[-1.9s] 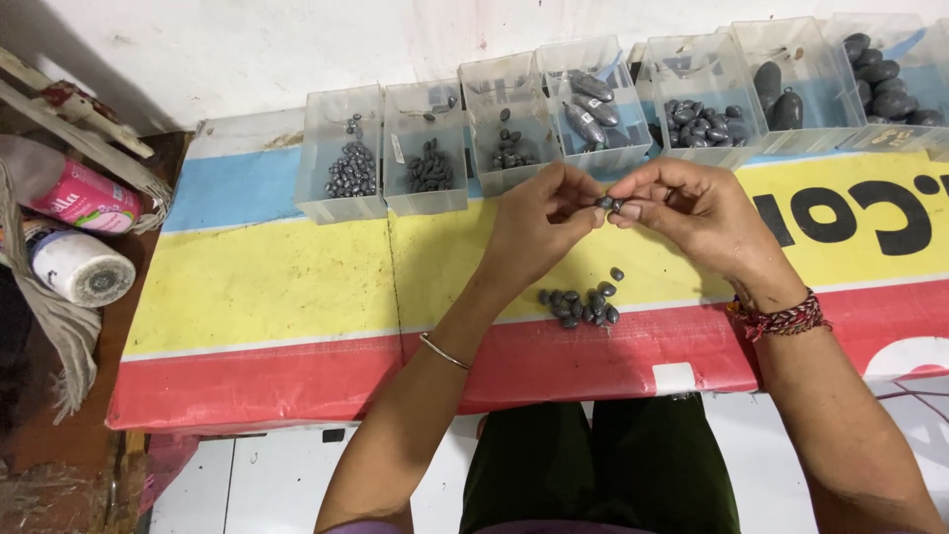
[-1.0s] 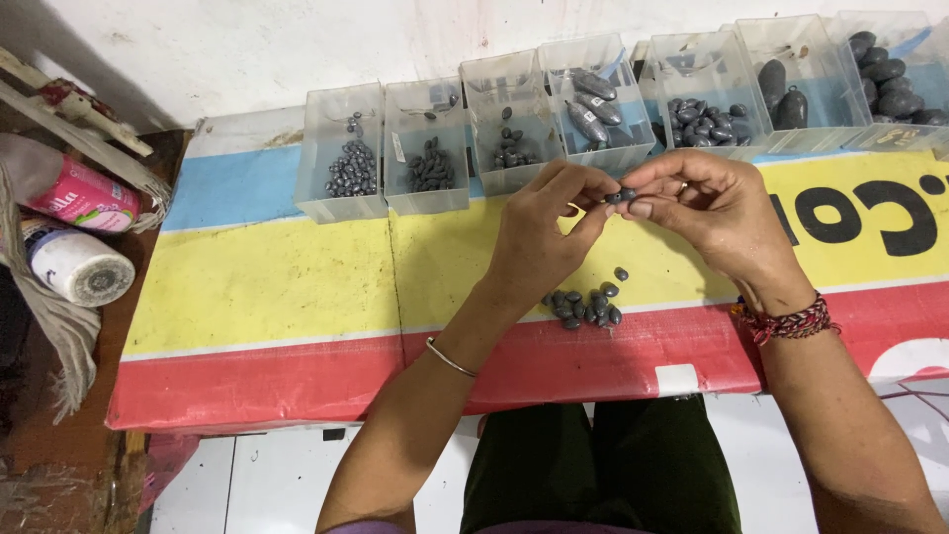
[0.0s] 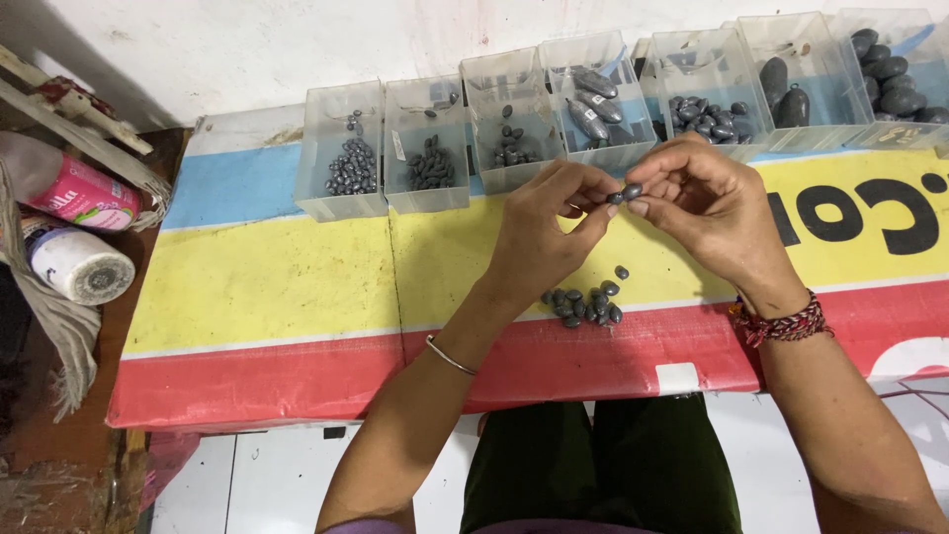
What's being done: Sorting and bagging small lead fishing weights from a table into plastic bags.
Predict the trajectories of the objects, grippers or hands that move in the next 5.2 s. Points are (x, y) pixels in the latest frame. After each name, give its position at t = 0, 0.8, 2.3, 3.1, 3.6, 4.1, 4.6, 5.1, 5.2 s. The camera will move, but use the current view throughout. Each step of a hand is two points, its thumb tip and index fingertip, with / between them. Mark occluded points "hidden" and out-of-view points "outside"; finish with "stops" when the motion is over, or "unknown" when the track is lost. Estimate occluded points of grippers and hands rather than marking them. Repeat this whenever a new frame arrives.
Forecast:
small oval lead weight: (632, 191) (633, 197) (610, 197) hidden hidden hidden hidden hidden hidden
small oval lead weight: hidden hidden hidden hidden hidden hidden (576, 297) (608, 208) (611, 205)
small oval lead weight: (609, 288) (609, 288) (609, 288) (609, 288) (609, 288) (609, 288) (608, 277) (626, 211) (628, 207)
left hand: (612, 208)/(613, 193) (617, 211)/(615, 199) (600, 204)/(602, 187) (500, 133)/(501, 139) (534, 160)/(544, 148) (573, 240)/(578, 251) (563, 292)/(580, 298) (602, 215)/(612, 202) (609, 214)/(614, 199)
right hand: (628, 205)/(631, 179) (631, 205)/(636, 181) (608, 210)/(611, 180) (608, 235)/(602, 231) (608, 239)/(603, 235) (621, 272)/(599, 266) (613, 286)/(599, 279) (631, 222)/(625, 201) (631, 220)/(627, 200)

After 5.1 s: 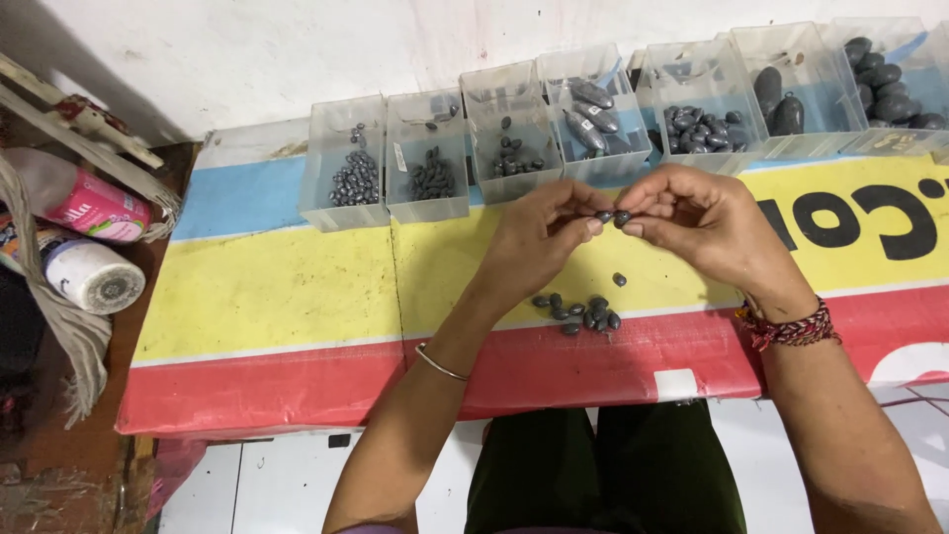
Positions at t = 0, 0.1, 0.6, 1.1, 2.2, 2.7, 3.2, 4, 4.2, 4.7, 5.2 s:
small oval lead weight: (540, 301) (540, 301) (540, 301) (540, 301) (540, 301) (540, 301) (559, 279) (593, 240) (602, 230) (606, 218) (607, 214)
small oval lead weight: hidden hidden hidden hidden hidden hidden hidden (599, 245) (610, 230) (621, 217) (620, 209)
left hand: (598, 224)/(607, 211) (605, 223)/(609, 208) (608, 219)/(608, 205) (607, 215)/(617, 200) (571, 179)/(566, 169) (519, 164)/(518, 167) (567, 301)/(553, 295) (589, 248)/(582, 245) (603, 239)/(601, 214) (604, 229)/(597, 215) (607, 221)/(603, 210)
right hand: (626, 230)/(620, 210) (626, 229)/(622, 209) (625, 223)/(630, 207) (627, 217)/(630, 203) (609, 217)/(603, 200) (603, 280)/(592, 280) (605, 294)/(591, 289) (600, 259)/(593, 240) (608, 244)/(603, 223) (616, 228)/(622, 213) (620, 222)/(619, 202)

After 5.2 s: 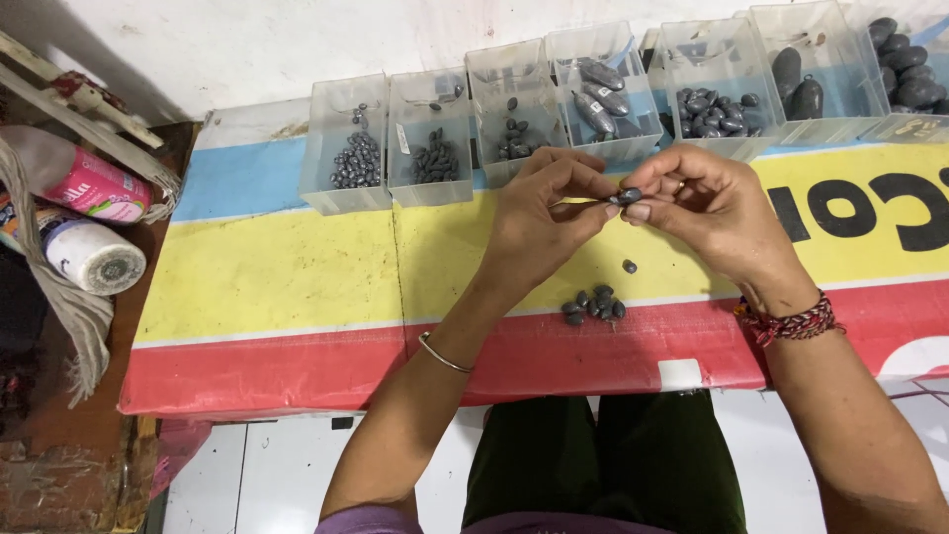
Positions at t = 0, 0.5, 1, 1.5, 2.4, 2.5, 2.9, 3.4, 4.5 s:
left hand: (615, 207)/(610, 195) (618, 203)/(613, 191) (617, 200)/(621, 187) (607, 191)/(616, 172) (600, 183)/(615, 177) (601, 186)/(616, 179) (605, 188)/(615, 181) (614, 200)/(610, 192) (512, 146)/(508, 142)
right hand: (628, 208)/(628, 187) (628, 207)/(627, 186) (626, 212)/(632, 187) (627, 213)/(634, 186) (628, 210)/(634, 184) (627, 211)/(634, 184) (625, 211)/(636, 187) (624, 207)/(638, 183) (603, 292)/(591, 290)

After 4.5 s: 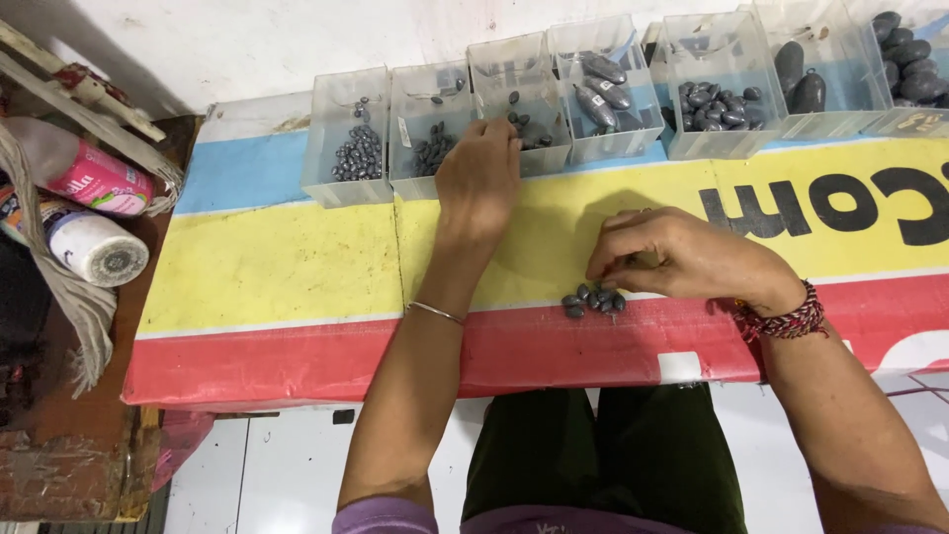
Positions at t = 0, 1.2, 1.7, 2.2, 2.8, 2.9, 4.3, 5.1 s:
small oval lead weight: hidden hidden (598, 243) (629, 200) (637, 199) (636, 199) (638, 195) hidden
left hand: (515, 137)/(511, 133) (590, 258)/(582, 250) (577, 262)/(573, 261) (623, 213)/(619, 195) (627, 208)/(620, 194) (628, 208)/(620, 194) (629, 210)/(629, 198) (523, 141)/(522, 136)
right hand: (604, 283)/(592, 281) (597, 266)/(591, 255) (607, 254)/(595, 244) (634, 211)/(629, 190) (638, 208)/(637, 192) (638, 208)/(639, 192) (635, 209)/(651, 198) (614, 279)/(599, 276)

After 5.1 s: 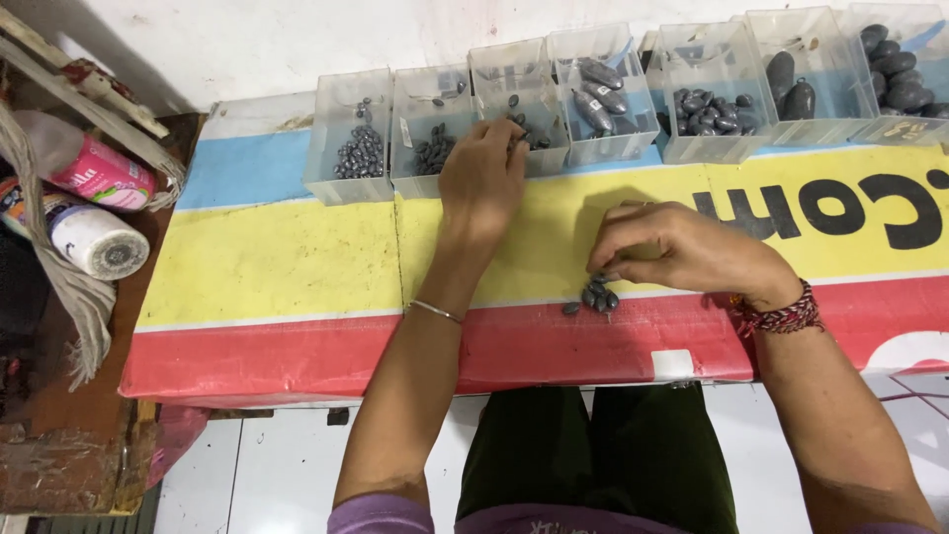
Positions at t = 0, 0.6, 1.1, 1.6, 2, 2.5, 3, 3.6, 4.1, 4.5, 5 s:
small oval lead weight: hidden hidden hidden (603, 204) (608, 197) (605, 189) (611, 185) stops
small oval lead weight: hidden (596, 266) (604, 209) (616, 205) (623, 191) (630, 183) stops
left hand: (520, 142)/(519, 137) (576, 250)/(587, 245) (596, 215)/(599, 185) (592, 200)/(603, 189) (608, 209)/(606, 184) (599, 196)/(601, 171) (604, 190)/(609, 170) (613, 202)/(611, 175) (612, 193)/(615, 171) stops
right hand: (607, 276)/(593, 273) (596, 271)/(581, 269) (608, 227)/(603, 205) (620, 212)/(614, 190) (624, 210)/(619, 186) (633, 195)/(634, 170) (639, 189)/(637, 164) (630, 207)/(637, 172) stops

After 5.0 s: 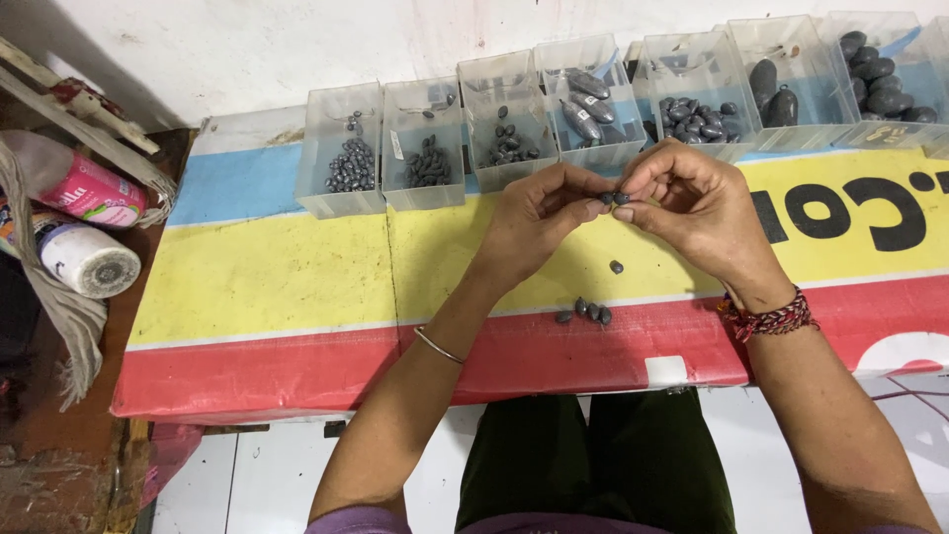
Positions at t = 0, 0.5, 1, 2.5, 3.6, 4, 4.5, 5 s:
small oval lead weight: (621, 199) (607, 212) (608, 238) hidden hidden hidden hidden hidden
left hand: (602, 204)/(610, 184) (597, 217)/(602, 200) (603, 239)/(600, 232) (589, 250)/(587, 244) (603, 212)/(604, 191) stops
right hand: (616, 215)/(627, 190) (602, 235)/(609, 201) (601, 258)/(602, 223) (604, 242)/(597, 228) (616, 209)/(614, 187) (619, 215)/(621, 187) stops

